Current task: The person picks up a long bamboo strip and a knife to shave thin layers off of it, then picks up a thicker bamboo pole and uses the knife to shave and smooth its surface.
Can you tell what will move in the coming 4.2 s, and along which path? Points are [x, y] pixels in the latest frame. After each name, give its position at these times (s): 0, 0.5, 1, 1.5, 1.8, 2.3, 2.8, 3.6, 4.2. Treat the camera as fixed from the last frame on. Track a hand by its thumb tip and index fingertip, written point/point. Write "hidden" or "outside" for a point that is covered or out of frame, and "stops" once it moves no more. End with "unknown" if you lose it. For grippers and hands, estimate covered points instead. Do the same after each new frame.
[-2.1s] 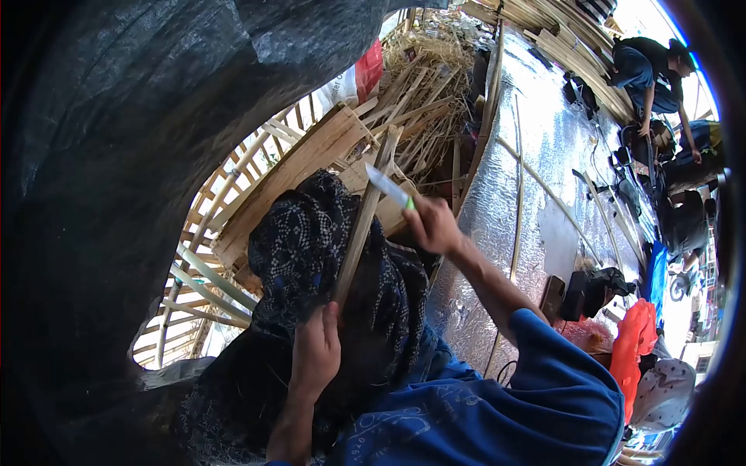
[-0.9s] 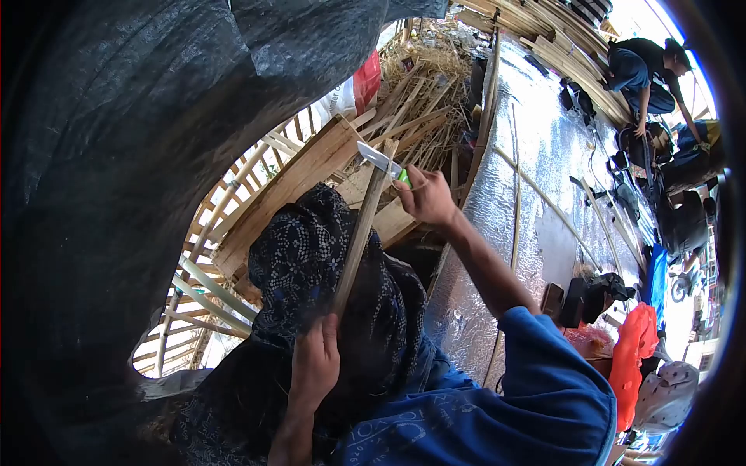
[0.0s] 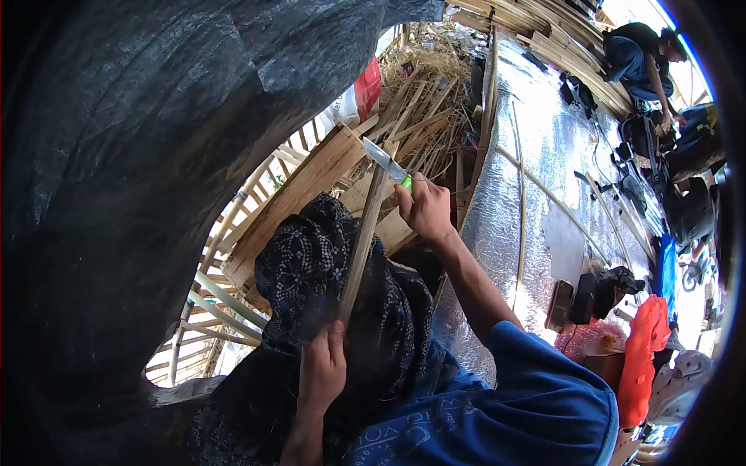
green-handled knife: [399, 175] [395, 174] [419, 171] [392, 154] [384, 168] [407, 151] [479, 128] [396, 178] [400, 197]
right hand: [396, 186]/[408, 188] [412, 173]/[409, 207] [422, 182]/[414, 202] [400, 161]/[414, 182] [392, 180]/[400, 201] [414, 163]/[423, 182] [479, 142]/[463, 157] [391, 195]/[402, 200] [394, 211]/[399, 211]

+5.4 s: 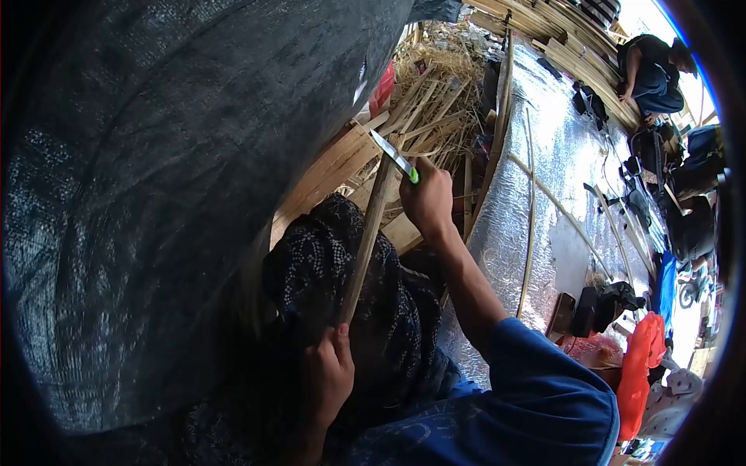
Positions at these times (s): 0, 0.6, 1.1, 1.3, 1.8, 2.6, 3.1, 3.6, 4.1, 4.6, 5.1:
green-handled knife: [404, 167] [408, 172] [410, 185] [406, 170] [407, 179] [412, 186] [502, 121] [499, 144] [468, 193] [411, 262] [409, 215]
left hand: [344, 325]/[343, 344] [356, 326]/[348, 349] [352, 325]/[343, 350] [347, 322]/[340, 350] [349, 319]/[341, 346] [352, 321]/[345, 345] [353, 325]/[345, 347] [355, 330]/[346, 351] [357, 335]/[347, 357] [352, 328]/[343, 351] [352, 326]/[342, 348]
right hand: [406, 177]/[409, 170] [405, 186]/[407, 179] [402, 195]/[406, 196] [401, 173]/[403, 176] [391, 183]/[389, 202] [406, 196]/[409, 196] [463, 139]/[461, 145] [475, 161]/[467, 171] [456, 204]/[449, 211] [411, 266]/[410, 266] [404, 219]/[406, 226]

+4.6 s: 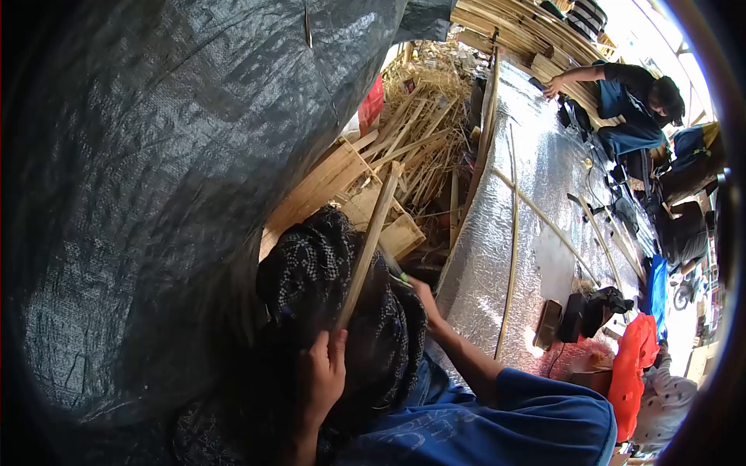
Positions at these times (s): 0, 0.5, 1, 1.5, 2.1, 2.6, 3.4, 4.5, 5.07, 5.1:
green-handled knife: [397, 273] [395, 227] [417, 179] [456, 189] [448, 210] [429, 240] [425, 256] [387, 265] hidden hidden
long bamboo strip: [357, 281] [352, 279] [352, 284] [356, 288] [357, 285] [358, 285] [363, 294] stops
left hand: [342, 329]/[333, 352] [342, 327]/[333, 349] [342, 329]/[334, 350] [345, 334]/[336, 355] [347, 335]/[336, 356] [346, 335]/[336, 356] [351, 342]/[342, 360] stops
right hand: [398, 276]/[397, 276] [390, 231]/[392, 238] [415, 189]/[416, 197] [434, 201]/[436, 209] [430, 219]/[433, 225] [419, 252]/[422, 254] [414, 264]/[418, 264] [384, 266]/[387, 265] [369, 273]/[367, 271] [373, 275]/[369, 273]

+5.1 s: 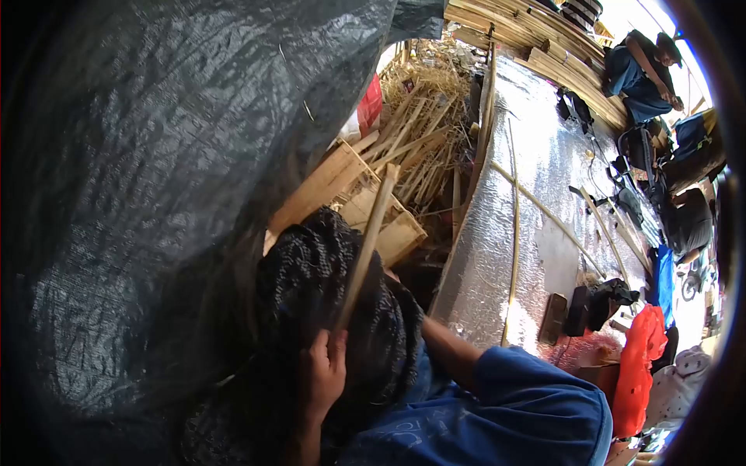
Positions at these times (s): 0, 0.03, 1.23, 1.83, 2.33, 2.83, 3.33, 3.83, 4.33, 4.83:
green-handled knife: hidden hidden [422, 190] [459, 193] [418, 190] [390, 150] [385, 132] [377, 134] [378, 142] [385, 165]
long bamboo strip: [357, 281] [357, 282] [356, 284] [357, 288] [358, 294] [324, 290] [333, 300] [337, 283] [339, 286] [343, 288]
left hand: [343, 331]/[336, 348] [343, 331]/[336, 348] [346, 332]/[337, 350] [346, 336]/[339, 350] [348, 334]/[342, 351] [336, 305]/[318, 296] [334, 322]/[325, 317] [328, 313]/[334, 330] [335, 312]/[332, 335] [340, 312]/[336, 336]
right hand: [370, 270]/[368, 268] [373, 271]/[370, 270] [401, 199]/[396, 206] [443, 202]/[437, 209] [429, 199]/[429, 213] [400, 158]/[400, 176] [394, 135]/[396, 145] [386, 133]/[398, 155] [386, 144]/[400, 168] [395, 170]/[400, 189]

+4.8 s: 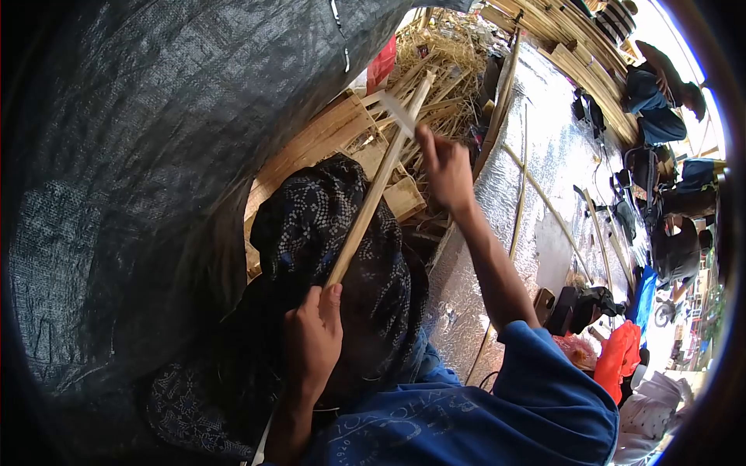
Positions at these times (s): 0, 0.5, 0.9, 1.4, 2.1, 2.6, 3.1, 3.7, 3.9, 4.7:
green-handled knife: [408, 125] [389, 151] [379, 159] [410, 118] [402, 139] [412, 112] [375, 173] [370, 171] [408, 127] [336, 275]
long bamboo strip: [344, 259] [342, 259] [340, 260] [344, 268] [345, 261] [345, 268] [336, 276] [283, 372] [273, 391] [279, 372]
large black tarp: [161, 149] [161, 149] [161, 149] [161, 149] [161, 149] [161, 149] [161, 149] [161, 149] [161, 149] [121, 346]
left hand: [338, 286]/[331, 313] [335, 285]/[326, 310] [332, 288]/[326, 307] [339, 295]/[330, 308] [336, 292]/[330, 305] [339, 292]/[333, 305] [335, 292]/[328, 307] [316, 302]/[309, 314] [316, 303]/[309, 311] [260, 244]/[253, 249]
right hand: [420, 132]/[419, 154] [406, 151]/[411, 170] [398, 153]/[401, 170] [420, 123]/[423, 149] [412, 139]/[418, 150] [416, 132]/[418, 159] [397, 167]/[400, 174] [383, 182]/[387, 169] [402, 145]/[402, 134] [353, 298]/[347, 290]

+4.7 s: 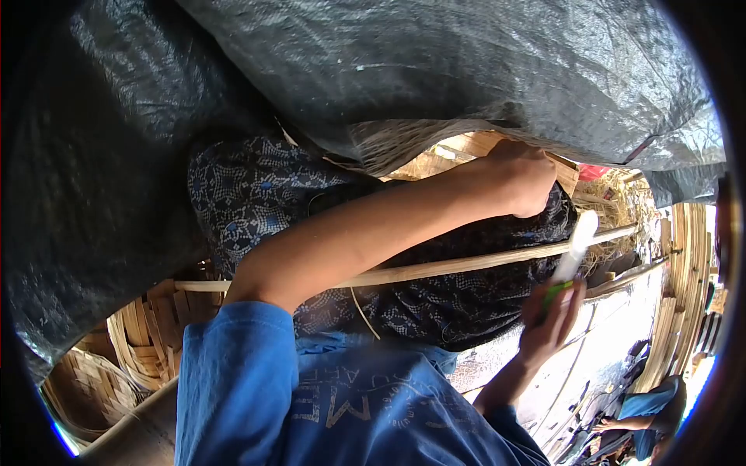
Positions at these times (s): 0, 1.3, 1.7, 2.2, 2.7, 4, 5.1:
green-handled knife: [568, 266] [468, 280] [459, 280] [469, 278] [519, 265] [593, 239] [613, 227]
long bamboo strip: [420, 270] [420, 270] [420, 270] [420, 270] [420, 270] [484, 267] [506, 265]
large black tarp: [315, 76] [330, 77] [331, 78] [331, 76] [316, 73] [463, 41] [463, 41]
left hand: [538, 194]/[521, 187] [529, 169]/[525, 167] [528, 169]/[526, 167] [526, 166]/[523, 164] [520, 131]/[515, 131] [448, 275]/[432, 277] [482, 278]/[464, 277]
right hand: [566, 286]/[553, 278] [483, 294]/[470, 293] [474, 293]/[464, 291] [483, 290]/[468, 297] [530, 278]/[506, 288] [594, 253]/[584, 257] [616, 235]/[602, 248]

